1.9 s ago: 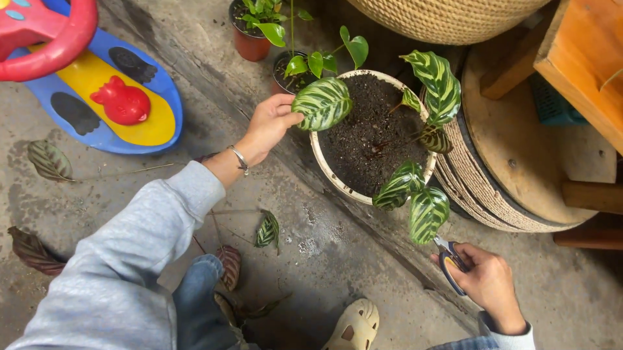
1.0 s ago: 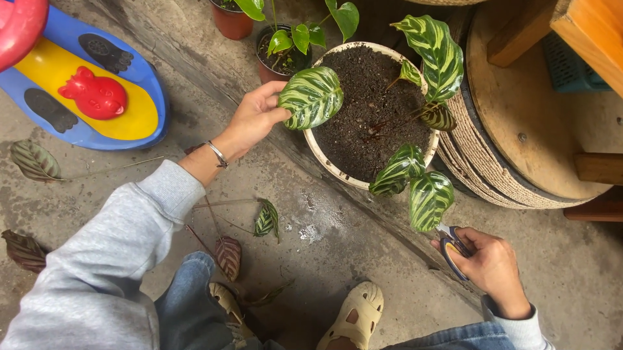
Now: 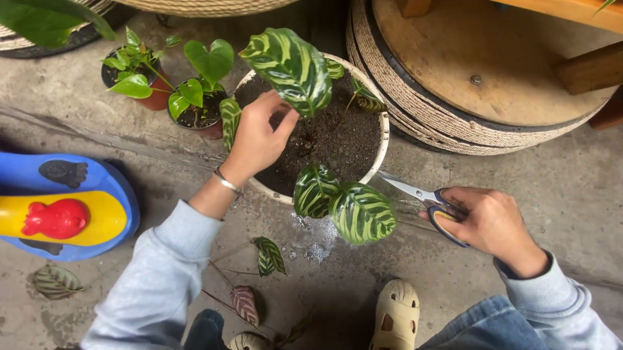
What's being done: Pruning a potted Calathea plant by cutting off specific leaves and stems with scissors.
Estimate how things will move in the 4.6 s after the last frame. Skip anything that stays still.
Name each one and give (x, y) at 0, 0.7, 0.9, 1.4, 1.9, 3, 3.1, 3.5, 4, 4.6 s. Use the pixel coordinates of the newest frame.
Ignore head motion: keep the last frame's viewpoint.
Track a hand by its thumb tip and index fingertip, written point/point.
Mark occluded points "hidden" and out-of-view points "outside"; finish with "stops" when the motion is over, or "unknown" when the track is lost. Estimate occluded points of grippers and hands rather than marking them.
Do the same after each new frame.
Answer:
scissors with blue and yellow handles: (431, 200) (443, 196) (442, 199) (440, 199) (439, 200) (380, 159) (380, 157) (377, 154) (376, 155) (389, 162)
left hand: (297, 111)/(301, 107) (343, 113)/(343, 106) (339, 114)/(338, 109) (338, 115)/(339, 100) (333, 114)/(339, 99) (338, 117)/(329, 104) (338, 117)/(329, 104) (338, 114)/(328, 102) (337, 111)/(325, 102) (339, 119)/(350, 101)
right hand: (428, 217)/(441, 202) (441, 213)/(454, 198) (441, 215)/(456, 199) (439, 216)/(454, 203) (438, 218)/(454, 206) (375, 176)/(392, 175) (374, 173)/(390, 172) (369, 168)/(398, 174) (369, 170)/(394, 175) (383, 179)/(413, 187)

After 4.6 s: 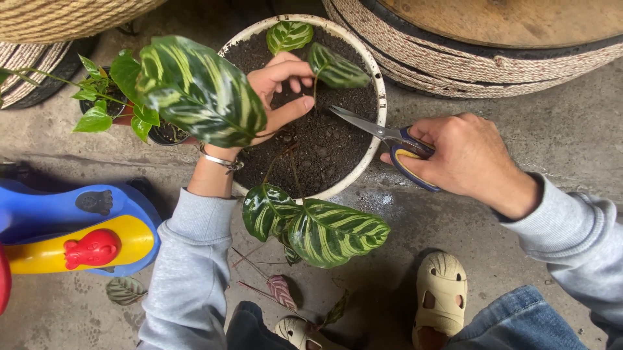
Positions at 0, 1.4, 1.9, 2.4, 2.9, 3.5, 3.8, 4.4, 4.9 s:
scissors with blue and yellow handles: (391, 137) (402, 149) (403, 149) (407, 153) (409, 157) (445, 166) (450, 181) (464, 187) (468, 198)
dark glossy Calathea leaf: (268, 211) (268, 211) (268, 211) (268, 211) (268, 211) (268, 211) (249, 232) (277, 210) (277, 210)
small dark striped Calathea leaf: (337, 68) (319, 66) (322, 67) (337, 69) (332, 64) (344, 60) stops
left hand: (313, 102)/(319, 77) (318, 112)/(304, 110) (316, 109)/(299, 107) (304, 95)/(321, 85) (300, 90)/(316, 77) (197, 150)/(248, 166) (255, 241)/(260, 247) (229, 273)/(237, 255) (236, 260)/(236, 273)
right hand: (386, 159)/(426, 163) (399, 169)/(436, 167) (400, 170)/(438, 170) (404, 176)/(431, 174) (405, 179)/(439, 176) (438, 189)/(473, 190) (440, 202)/(458, 200) (452, 204)/(476, 210) (448, 203)/(464, 205)

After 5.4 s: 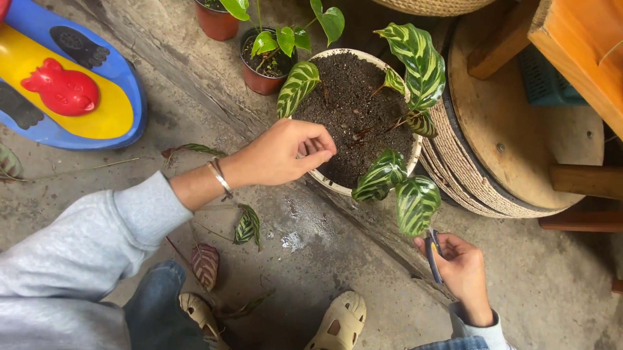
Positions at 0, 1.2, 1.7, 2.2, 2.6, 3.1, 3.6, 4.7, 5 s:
scissors with blue and yellow handles: (432, 249) (435, 206) (422, 172) (402, 160) (391, 157) (386, 155) (387, 156) (423, 196) (413, 185)
large striped Calathea leaf: (417, 64) (417, 64) (411, 58) (437, 46) (447, 53) (444, 53) (448, 57) hidden hidden
dark glossy Calathea leaf: (380, 176) (380, 176) (380, 176) (380, 176) (380, 176) (380, 176) (380, 176) (380, 176) (386, 153)
left hand: (330, 157)/(336, 157) (386, 130)/(387, 121) (389, 121)/(388, 115) (406, 107)/(407, 105) (414, 105)/(413, 104) (412, 104)/(412, 103) (413, 108)/(415, 105) (373, 149)/(362, 147) (381, 134)/(375, 142)
right hand: (417, 244)/(423, 243) (427, 220)/(437, 214) (423, 183)/(433, 177) (403, 174)/(414, 168) (394, 173)/(405, 167) (387, 172)/(399, 161) (386, 173)/(405, 172) (422, 207)/(437, 202) (415, 199)/(428, 191)

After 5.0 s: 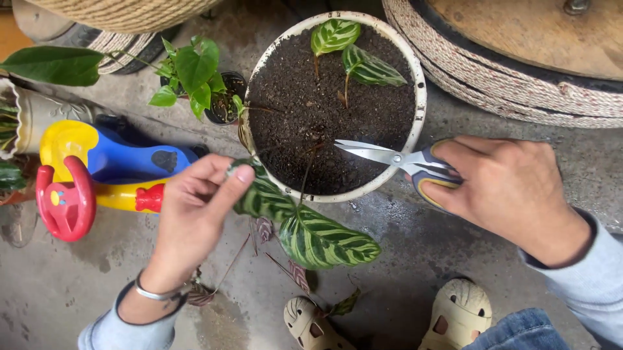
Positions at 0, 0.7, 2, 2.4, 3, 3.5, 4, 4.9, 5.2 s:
scissors with blue and yellow handles: (409, 162) (387, 150) (376, 144) (374, 145) (374, 146) (372, 145) (420, 148) (436, 187) (393, 173)
dark glossy Calathea leaf: (259, 192) (233, 179) (227, 180) (219, 175) (223, 187) (227, 187) (138, 229) (285, 243) (285, 243)
broad striped Calathea leaf: (326, 240) (326, 240) (326, 240) (326, 240) (326, 240) (326, 240) (326, 240) (314, 275) (319, 267)
left hand: (248, 174)/(250, 183) (227, 141)/(227, 150) (225, 136)/(228, 140) (222, 129)/(222, 141) (227, 135)/(227, 144) (234, 140)/(231, 151) (130, 202)/(131, 194) (302, 282)/(308, 271) (307, 273)/(310, 268)
right hand: (419, 182)/(442, 159) (403, 172)/(416, 138) (392, 163)/(412, 139) (389, 164)/(412, 140) (389, 164)/(406, 138) (385, 164)/(410, 141) (433, 153)/(449, 150) (447, 201)/(464, 180) (408, 195)/(425, 169)

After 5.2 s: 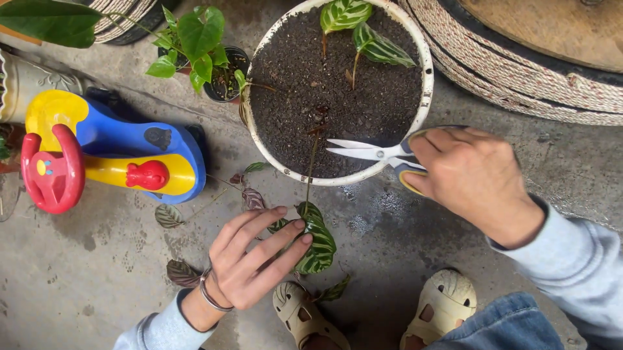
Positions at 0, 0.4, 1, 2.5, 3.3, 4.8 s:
scissors with blue and yellow handles: (391, 156) (376, 145) (376, 150) (457, 185) (452, 178) (400, 121)
broad striped Calathea leaf: (314, 240) (318, 235) (351, 229) (217, 174) hidden hidden
left hand: (302, 245)/(305, 240) (304, 240)/(310, 235) (339, 239)/(350, 225) (241, 241)/(239, 201) (367, 37)/(371, 35) (371, 74)/(364, 73)
right hand: (404, 178)/(424, 152) (390, 168)/(410, 149) (382, 174)/(413, 165) (443, 200)/(477, 197) (439, 202)/(466, 192) (397, 143)/(431, 137)

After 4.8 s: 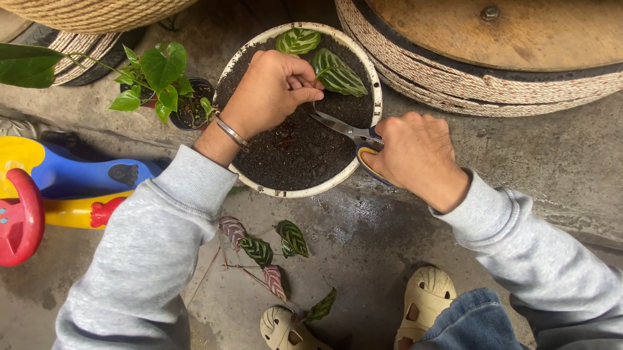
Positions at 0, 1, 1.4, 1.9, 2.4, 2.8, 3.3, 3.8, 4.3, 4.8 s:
scissors with blue and yellow handles: (359, 135) (437, 209) (421, 214) (404, 247) (403, 228) (402, 226) (395, 228) (389, 235) (381, 243) (382, 157)
small dark striped Calathea leaf: (338, 74) (225, 216) (243, 235) stops
round light green striped Calathea leaf: (206, 107) (206, 107) (206, 107) (206, 107) (207, 125) (206, 127) (192, 126) (164, 124) (173, 139) (195, 138)
left hand: (327, 96)/(321, 96) (166, 260)/(162, 260) (206, 214)/(194, 204) (204, 161)/(219, 158) (207, 152)/(219, 152) (200, 159)/(201, 149) (199, 164)/(185, 150) (170, 154)/(174, 146) (172, 166)/(176, 157) (188, 163)/(196, 159)
right hand: (359, 155)/(388, 147) (427, 223)/(455, 232) (409, 231)/(439, 235) (400, 255)/(410, 243) (402, 228)/(408, 219) (398, 230)/(408, 218) (400, 229)/(400, 221) (378, 243)/(396, 234) (372, 250)/(383, 241) (382, 176)/(386, 158)

